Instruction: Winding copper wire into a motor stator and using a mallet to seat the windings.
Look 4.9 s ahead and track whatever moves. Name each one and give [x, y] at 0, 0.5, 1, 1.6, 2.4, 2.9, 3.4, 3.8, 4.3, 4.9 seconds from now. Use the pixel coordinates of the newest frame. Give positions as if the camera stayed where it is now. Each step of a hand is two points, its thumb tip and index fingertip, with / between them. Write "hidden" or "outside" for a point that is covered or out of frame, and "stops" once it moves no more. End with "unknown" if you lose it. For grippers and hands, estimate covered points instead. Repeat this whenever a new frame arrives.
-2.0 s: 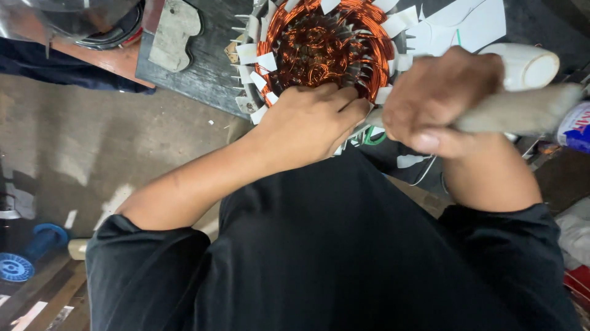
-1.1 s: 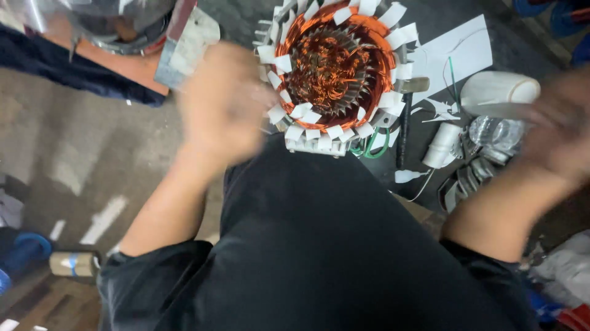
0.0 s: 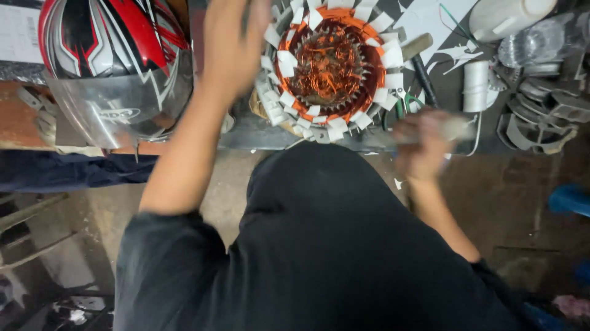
motor stator with copper windings: [330, 70] [332, 61] [327, 54] [333, 65] [326, 57] [326, 53] [330, 55] [328, 60] [325, 56] [321, 55]
pointed wooden stick: [433, 131] [429, 123] [351, 103] [411, 123] [499, 132] [489, 59] [426, 73] [485, 86] [542, 79] outside
right hand: [423, 117]/[422, 118] [409, 119]/[401, 142] [315, 86]/[336, 96] [386, 111]/[397, 117] [568, 163]/[540, 158] [444, 64]/[458, 83] [390, 72]/[414, 71] [554, 50]/[506, 99] [531, 69]/[553, 69] [425, 34]/[461, 32]

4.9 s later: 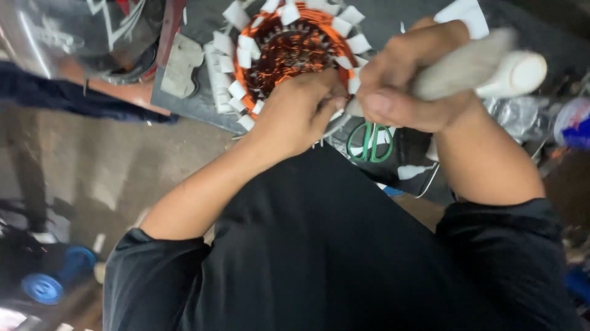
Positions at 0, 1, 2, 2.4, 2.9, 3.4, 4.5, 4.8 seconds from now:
motor stator with copper windings: [293, 63] [301, 62] [305, 72] [305, 72] [301, 81] [295, 71] [296, 72] [294, 76]
pointed wooden stick: [433, 81] [435, 118] [456, 131] [463, 186] outside [390, 22] [492, 46] [524, 58]
left hand: [341, 101]/[337, 101] [338, 94]/[338, 95] outside/[343, 325] [282, 103]/[276, 93] [321, 22]/[318, 30] [319, 3]/[311, 20] [346, 42]/[380, 18] [354, 73]/[340, 77]
right hand: [368, 97]/[406, 106] [398, 109]/[419, 110] [424, 132]/[471, 116] [488, 198]/[490, 184] outside [340, 24]/outside [555, 54]/[522, 73] [573, 52]/[543, 56]

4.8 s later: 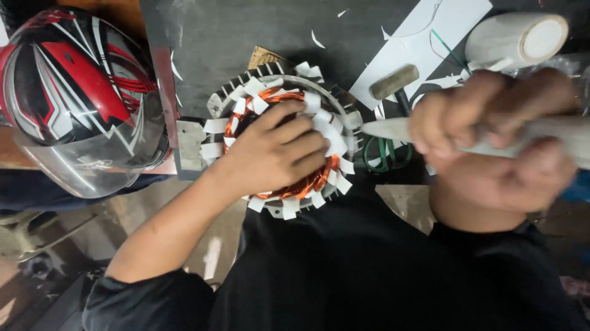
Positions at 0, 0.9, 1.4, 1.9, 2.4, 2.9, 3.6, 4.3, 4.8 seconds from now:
pointed wooden stick: [484, 138] [500, 87] [406, 118] [377, 145] stops
left hand: [332, 145]/[320, 153] [152, 175]/[148, 161] [267, 206]/[226, 163] [197, 186]/[203, 168] [167, 197]/[178, 184] [185, 120]/[187, 99] [158, 169]/[168, 157] [237, 142]/[218, 122] [215, 130]/[223, 127]
right hand: [527, 146]/[502, 139] [496, 66]/[516, 50] [401, 134]/[415, 102] [271, 167]/[266, 150] [200, 128]/[215, 130] [169, 107]/[171, 101] [269, 186]/[261, 152] [271, 133]/[279, 135] unknown

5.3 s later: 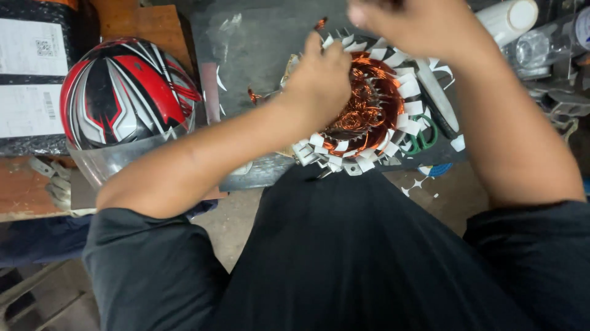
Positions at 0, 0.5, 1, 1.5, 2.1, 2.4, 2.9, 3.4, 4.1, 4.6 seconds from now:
left hand: [315, 110]/[332, 75] [327, 69]/[321, 75] [313, 85]/[314, 80] [318, 87]/[318, 88] [297, 47]/[305, 37] [287, 57]/[289, 55] [307, 50]/[303, 11] [332, 114]/[335, 119] [372, 10]/[369, 25] unknown

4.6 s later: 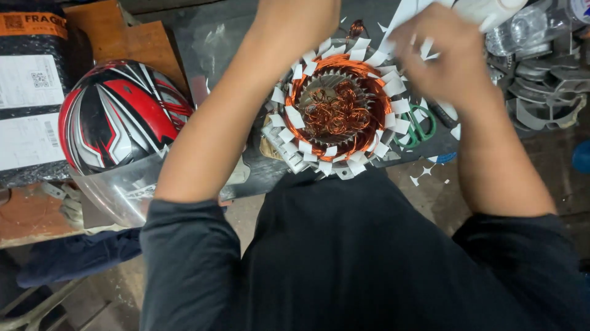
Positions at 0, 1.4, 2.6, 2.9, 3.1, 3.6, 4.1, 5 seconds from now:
right hand: [400, 41]/[387, 43] [428, 64]/[439, 37] [371, 123]/[370, 101] [375, 114]/[358, 89] [412, 133]/[410, 119] [411, 154]/[405, 145] [347, 131]/[328, 109] [385, 189]/[370, 178]

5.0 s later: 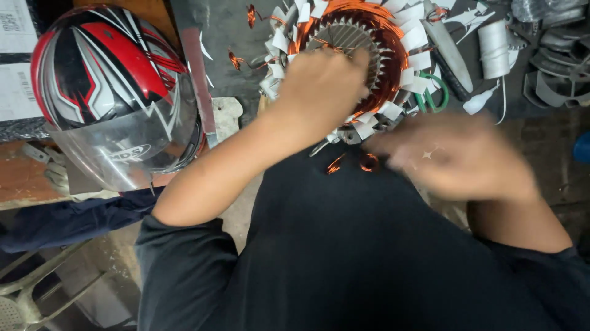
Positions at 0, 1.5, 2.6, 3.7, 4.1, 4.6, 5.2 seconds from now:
left hand: [355, 86]/[349, 66] [200, 102]/[202, 83] [245, 63]/[244, 49] [253, 78]/[241, 59] [270, 75]/[267, 63] [274, 83]/[277, 71] [262, 77]/[260, 67]
right hand: [394, 157]/[378, 144] [240, 122]/[203, 106] [464, 78]/[461, 75] [443, 54]/[445, 52] [441, 48]/[443, 47] [351, 60]/[390, 35] [355, 88]/[346, 44]

